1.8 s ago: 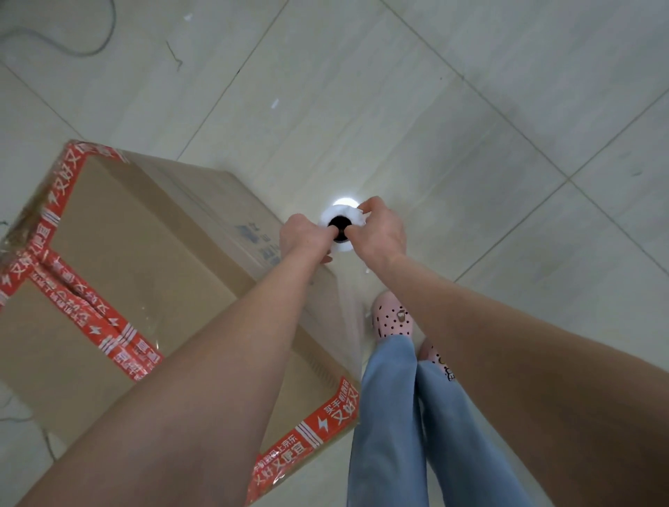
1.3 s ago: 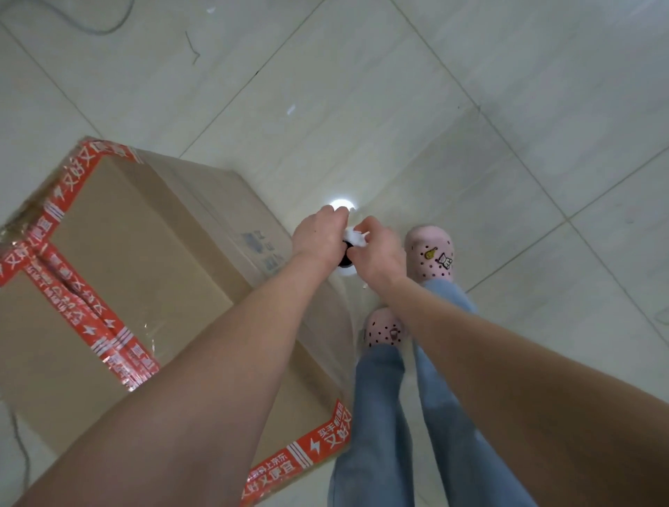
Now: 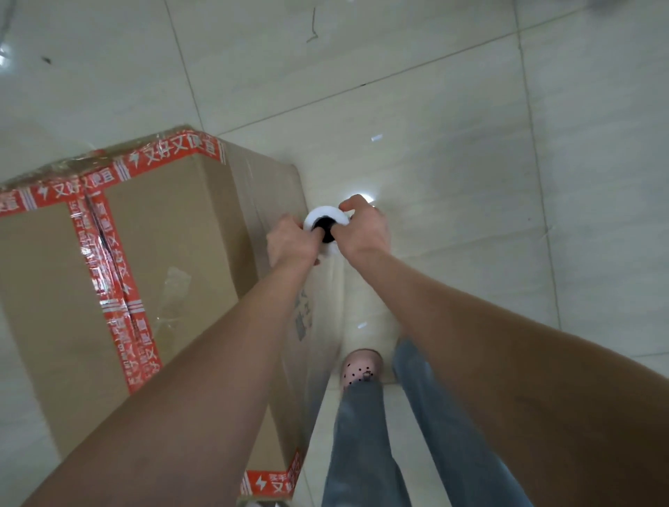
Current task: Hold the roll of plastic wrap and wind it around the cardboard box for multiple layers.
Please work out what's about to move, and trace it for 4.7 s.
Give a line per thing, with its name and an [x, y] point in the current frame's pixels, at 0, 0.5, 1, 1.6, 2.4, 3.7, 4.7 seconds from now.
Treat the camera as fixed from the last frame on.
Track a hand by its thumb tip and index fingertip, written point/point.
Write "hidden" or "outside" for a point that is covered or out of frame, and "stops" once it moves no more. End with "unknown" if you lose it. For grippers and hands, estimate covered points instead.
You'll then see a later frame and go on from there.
roll of clear plastic wrap: [326, 227] [329, 224] [302, 172] [293, 138] [276, 102] [211, 75] [153, 48]
left hand: [320, 227]/[311, 232] [318, 203]/[318, 197] [292, 175]/[281, 176] [277, 133]/[269, 136] [253, 89]/[256, 84] [191, 69]/[190, 64] [151, 62]/[140, 72]
right hand: [339, 225]/[340, 207] [336, 221]/[330, 205] [308, 163]/[313, 151] [292, 140]/[312, 124] [272, 101]/[298, 92] [212, 73]/[218, 55] [150, 33]/[152, 18]

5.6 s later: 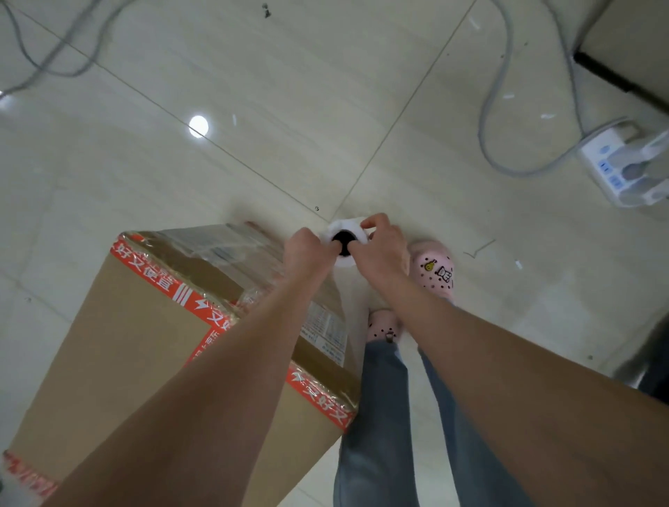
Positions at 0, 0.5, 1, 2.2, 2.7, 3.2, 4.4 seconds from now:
roll of clear plastic wrap: [345, 241] [350, 231] [297, 211] [245, 177] [201, 176] [208, 171] [165, 179]
left hand: [337, 242]/[321, 252] [339, 220]/[336, 210] [289, 215]/[272, 212] [233, 170]/[226, 161] [191, 180]/[188, 192] [198, 158]/[195, 158] [154, 187]/[161, 186]
right hand: [353, 239]/[363, 223] [344, 225]/[352, 215] [308, 204]/[300, 194] [236, 169]/[243, 159] [200, 169]/[204, 155] [205, 166]/[205, 155] [153, 173]/[156, 160]

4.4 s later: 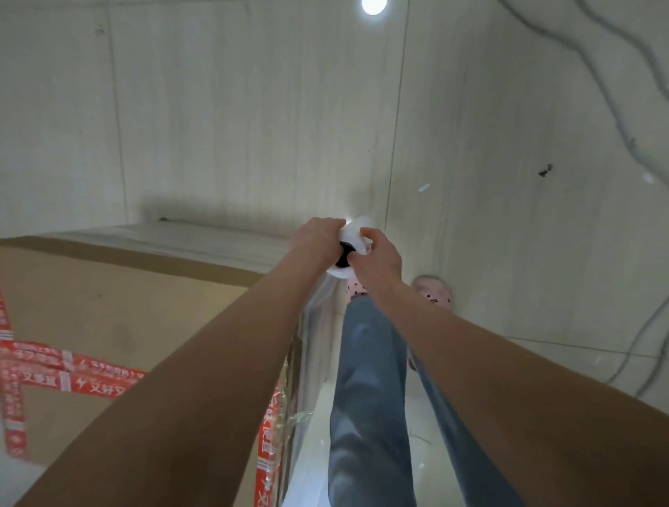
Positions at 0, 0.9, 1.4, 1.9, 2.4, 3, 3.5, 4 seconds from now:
roll of clear plastic wrap: [349, 250] [311, 226] [291, 199] [290, 175] [269, 136] [245, 128] [212, 120] [181, 121]
left hand: [335, 241]/[337, 232] [297, 224]/[294, 230] [278, 191]/[282, 175] [283, 176]/[271, 168] [261, 138]/[247, 146] [225, 127]/[221, 127] [201, 123]/[193, 116] [169, 127]/[166, 138]
right hand: [352, 252]/[362, 228] [315, 221]/[328, 202] [285, 192]/[299, 174] [294, 160]/[290, 151] [271, 125]/[277, 111] [238, 108]/[241, 99] [206, 109]/[201, 112] [175, 111]/[184, 94]

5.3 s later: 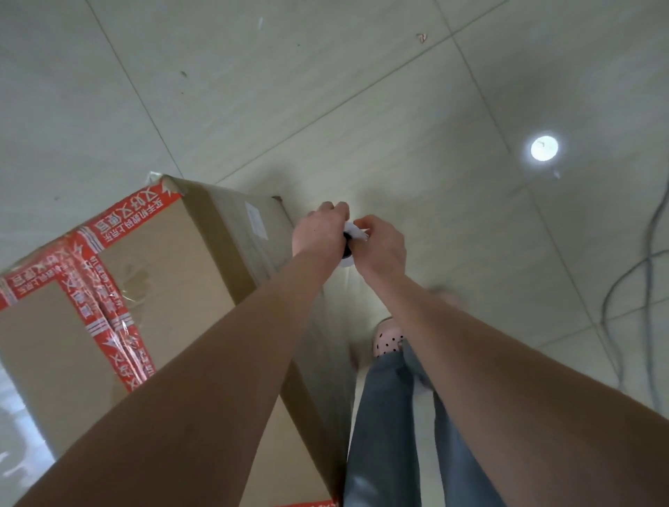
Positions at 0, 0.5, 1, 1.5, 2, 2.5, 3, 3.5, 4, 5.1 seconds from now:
roll of clear plastic wrap: [350, 241] [320, 210] [311, 196] [281, 181] [278, 172] [253, 144] [223, 131] [197, 127] [185, 124] [116, 121]
left hand: [338, 229]/[339, 216] [304, 207]/[299, 208] [297, 182]/[301, 178] [266, 182]/[262, 183] [259, 164]/[256, 154] [236, 141]/[232, 127] [206, 132]/[201, 130] [188, 128]/[174, 114] [165, 120]/[165, 118] [117, 130]/[113, 140]
right hand: [360, 233]/[352, 229] [324, 200]/[335, 182] [316, 180]/[314, 176] [287, 168]/[279, 161] [276, 164]/[281, 150] [250, 135]/[251, 125] [219, 123]/[238, 114] [200, 114]/[202, 109] [186, 112]/[194, 105] [108, 102]/[107, 102]

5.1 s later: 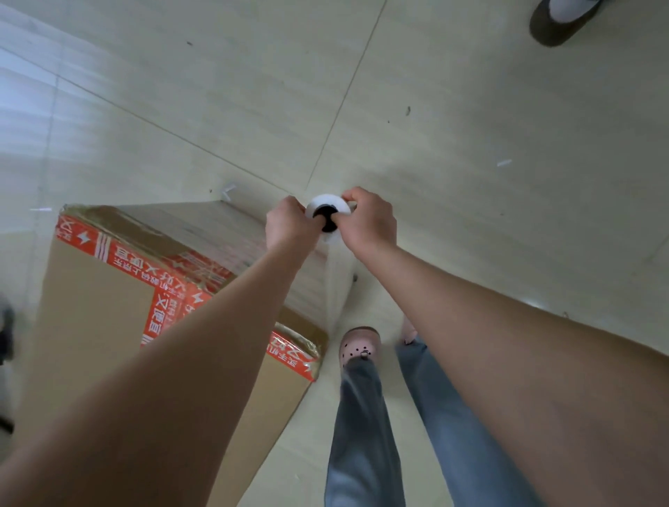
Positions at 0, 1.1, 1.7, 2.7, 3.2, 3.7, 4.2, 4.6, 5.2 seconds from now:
roll of clear plastic wrap: [327, 216] [265, 174] [255, 164] [204, 140] [181, 136] [137, 139] [140, 130] [116, 136] [87, 152]
left hand: [319, 215]/[307, 215] [259, 178]/[252, 186] [237, 155]/[239, 150] [189, 140]/[184, 144] [168, 136]/[167, 123] [122, 147]/[127, 146] [123, 134]/[120, 129] [100, 142]/[103, 140] [72, 156]/[70, 153]
right hand: [340, 214]/[339, 197] [270, 169]/[277, 155] [255, 156]/[259, 144] [201, 134]/[215, 115] [176, 127]/[177, 121] [128, 128]/[132, 119] [129, 119]/[129, 121] [106, 130]/[114, 119] [78, 146]/[83, 135]

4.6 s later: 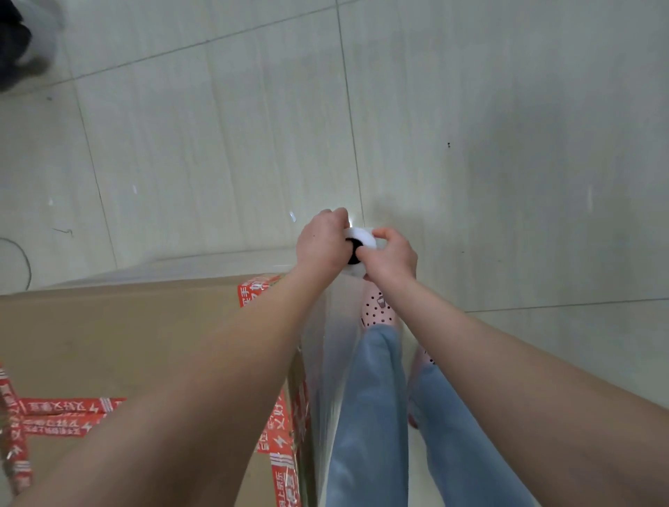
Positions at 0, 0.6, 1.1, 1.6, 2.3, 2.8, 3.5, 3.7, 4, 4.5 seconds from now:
roll of clear plastic wrap: [356, 249] [322, 225] [292, 200] [293, 204] [269, 180] [244, 173] [212, 171] [209, 172] [182, 171] [153, 165]
left hand: [341, 236]/[342, 230] [308, 212]/[307, 200] [286, 207]/[278, 218] [278, 195]/[285, 185] [255, 176]/[247, 176] [228, 173]/[225, 161] [197, 182]/[190, 172] [190, 180]/[189, 172] [167, 178]/[162, 175] [136, 168]/[134, 166]
right hand: [359, 250]/[368, 230] [324, 221]/[333, 203] [305, 192]/[304, 178] [297, 198]/[299, 189] [275, 172]/[279, 158] [245, 163]/[246, 155] [204, 167]/[202, 164] [203, 171]/[202, 167] [179, 160]/[182, 147] [144, 152]/[141, 152]

